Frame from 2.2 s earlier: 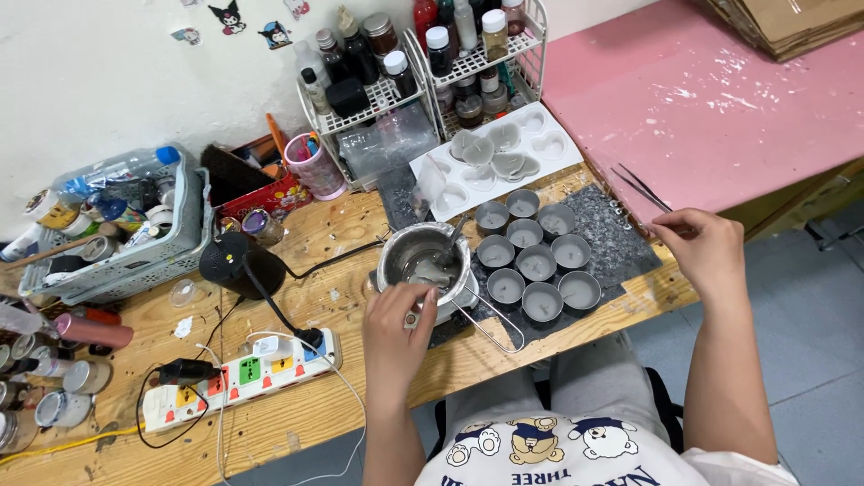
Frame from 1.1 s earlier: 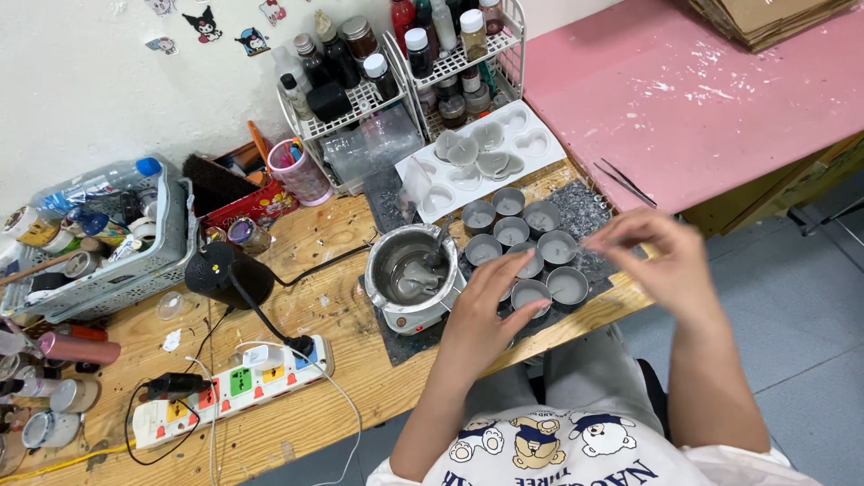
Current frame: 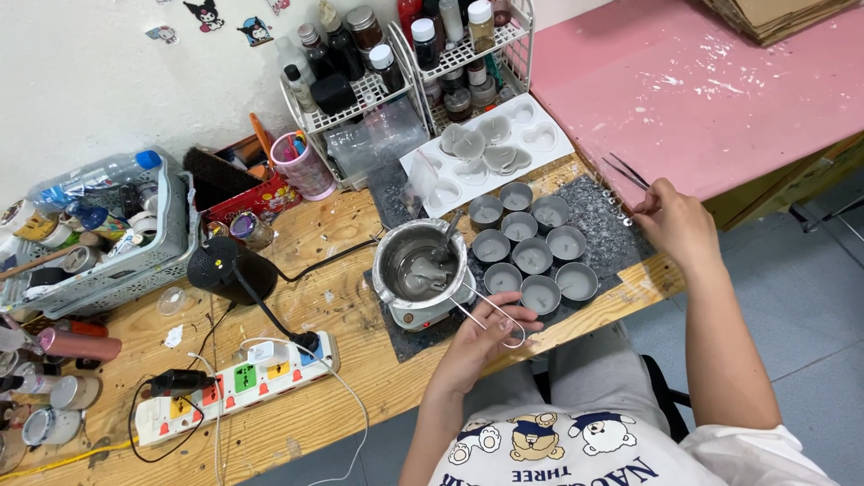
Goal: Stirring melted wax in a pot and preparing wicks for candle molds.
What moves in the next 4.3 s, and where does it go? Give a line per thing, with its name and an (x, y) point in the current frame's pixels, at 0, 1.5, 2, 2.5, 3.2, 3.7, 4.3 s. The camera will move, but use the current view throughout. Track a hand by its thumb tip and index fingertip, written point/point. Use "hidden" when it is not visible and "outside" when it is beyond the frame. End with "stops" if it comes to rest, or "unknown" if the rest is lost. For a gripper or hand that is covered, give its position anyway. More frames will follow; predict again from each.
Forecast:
metal stirring spoon: (447, 239) (436, 273) (449, 257) (443, 277) (460, 261) (438, 244) (450, 260)
left hand: (510, 320)/(520, 298) (455, 324)/(467, 337) (455, 322)/(465, 335) (457, 321)/(469, 335) (467, 327)/(480, 340) stops
right hand: (636, 217)/(652, 206) (481, 304)/(459, 291) (490, 294)/(474, 282) (478, 275)/(474, 267) (484, 239)/(478, 244) (482, 230)/(474, 229) (480, 251)/(477, 252)

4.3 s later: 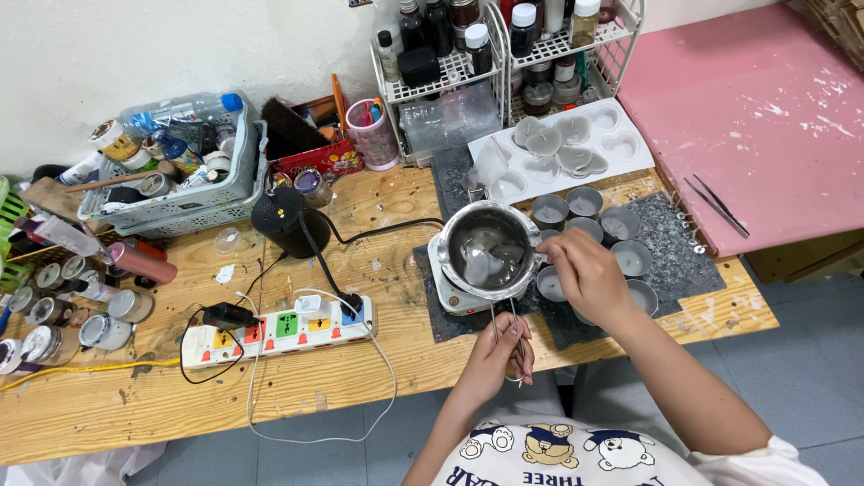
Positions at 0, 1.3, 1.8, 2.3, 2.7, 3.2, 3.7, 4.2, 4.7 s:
metal stirring spoon: (516, 252) (496, 263) (491, 259) (485, 255) (498, 239) (502, 245) (510, 236) (517, 251) (519, 254)
left hand: (515, 322)/(524, 338) (508, 316)/(519, 331) (504, 314)/(514, 326) (501, 313)/(510, 327) (503, 312)/(511, 326) (502, 313)/(512, 327) (507, 313)/(517, 331) (513, 321)/(524, 338) (512, 319)/(523, 336)
right hand: (549, 249)/(544, 250) (523, 289)/(514, 273) (518, 288)/(506, 271) (507, 287)/(495, 271) (519, 267)/(512, 254) (524, 262)/(518, 254) (539, 235)/(533, 228) (543, 224)/(536, 232) (552, 245)/(544, 240)

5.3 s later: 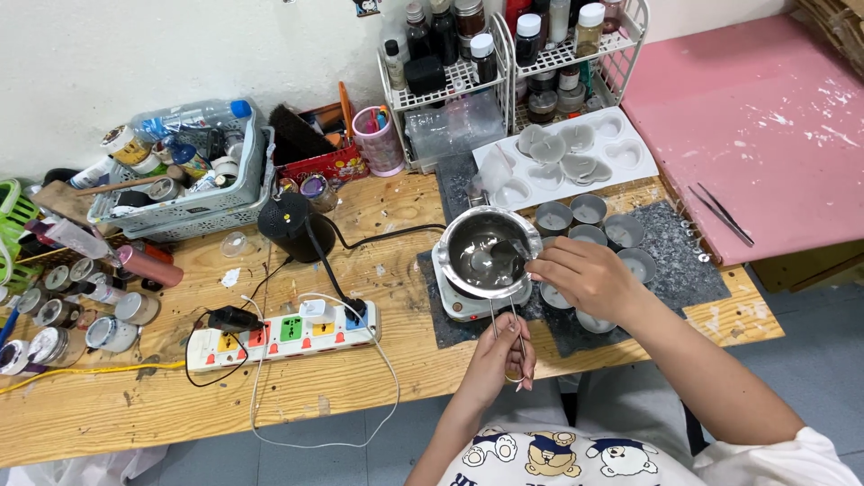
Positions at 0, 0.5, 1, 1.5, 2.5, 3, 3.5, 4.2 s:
metal stirring spoon: (518, 252) (514, 260) (508, 255) (510, 249) (505, 247) (499, 247) (497, 246) (505, 257)
right hand: (537, 276)/(532, 264) (536, 277)/(532, 267) (527, 283)/(524, 269) (527, 277)/(523, 262) (530, 276)/(518, 263) (523, 270)/(516, 257) (522, 272)/(511, 261) (524, 258)/(518, 251)

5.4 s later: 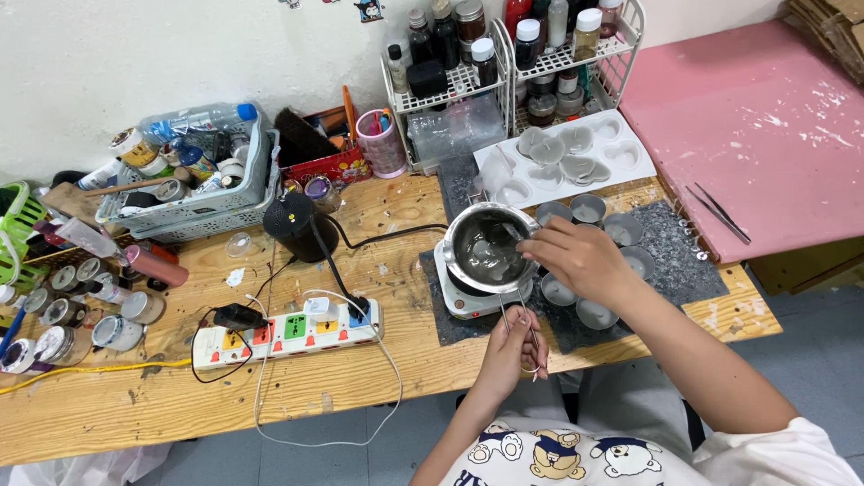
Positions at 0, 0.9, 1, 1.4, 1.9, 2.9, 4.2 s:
metal stirring spoon: (510, 235) (516, 257) (515, 253) (516, 248) (528, 246) (515, 239) (512, 240)
right hand: (531, 259)/(523, 247) (554, 252)/(549, 251) (545, 264)/(539, 257) (543, 268)/(533, 257) (555, 231)/(542, 241) (539, 247)/(533, 243) (531, 258)/(528, 248)

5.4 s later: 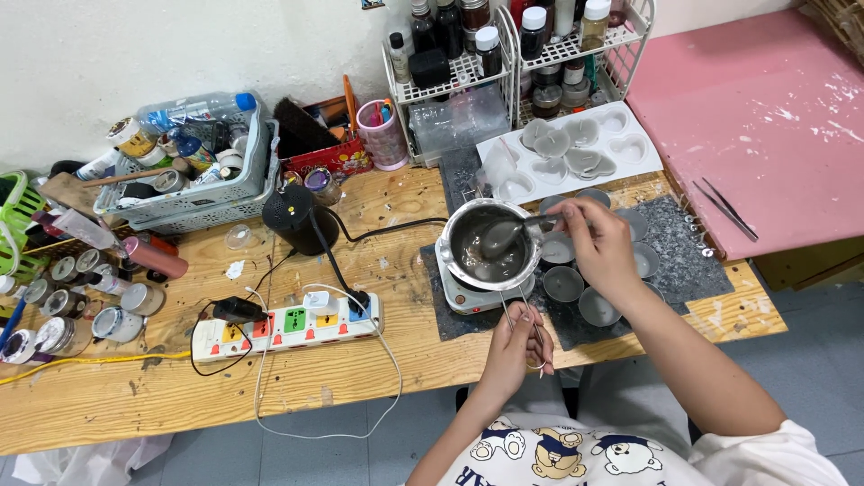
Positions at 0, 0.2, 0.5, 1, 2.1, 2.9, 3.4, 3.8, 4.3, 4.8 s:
metal stirring spoon: (516, 229) (515, 230) (509, 249) (510, 252) (520, 250) (499, 247) (488, 253) (488, 250) (492, 250) (506, 249)
left hand: (526, 311)/(537, 324) (527, 311)/(538, 324) (526, 312)/(537, 324) (526, 312)/(536, 324) (520, 307)/(533, 319) (518, 308)/(531, 321) (515, 305)/(528, 320) (517, 307)/(530, 319) (518, 307)/(531, 320) (478, 300)/(504, 318)
right hand: (570, 208)/(554, 210) (554, 232)/(547, 227) (540, 266)/(528, 254) (539, 267)/(532, 257) (540, 233)/(534, 234) (529, 267)/(517, 254) (515, 272)/(503, 259) (514, 262)/(504, 251) (521, 261)/(509, 248) (532, 237)/(519, 225)

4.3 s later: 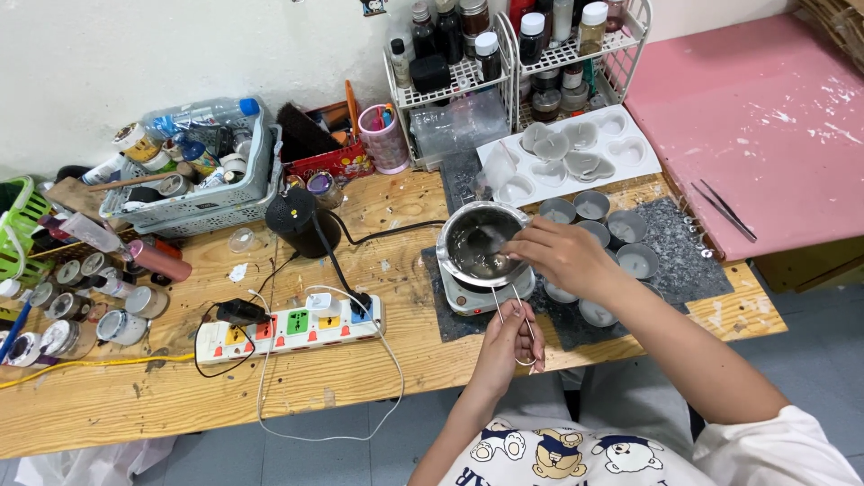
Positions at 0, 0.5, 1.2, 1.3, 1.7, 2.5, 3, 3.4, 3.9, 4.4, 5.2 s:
metal stirring spoon: (491, 248) (505, 247) (487, 215) (483, 216) (499, 228) (483, 218) (471, 227) (503, 218) (469, 227) (469, 239) (513, 248)
left hand: (518, 306)/(531, 318) (478, 299)/(504, 317) (472, 297)/(494, 325) (470, 296)/(490, 325) (479, 300)/(504, 325) (516, 287)/(560, 296) (510, 282)/(551, 300) (485, 289)/(504, 297) (414, 271)/(435, 266) (410, 263)/(432, 261) (440, 294)/(454, 300)
right hand: (521, 260)/(509, 247) (531, 235)/(518, 224) (533, 229)/(502, 221) (530, 235)/(495, 228) (526, 241)/(512, 228) (499, 205)/(501, 195) (471, 215)/(473, 206) (508, 203)/(510, 194) (473, 216)/(472, 204) (483, 233)/(476, 230) (518, 218)/(520, 213)

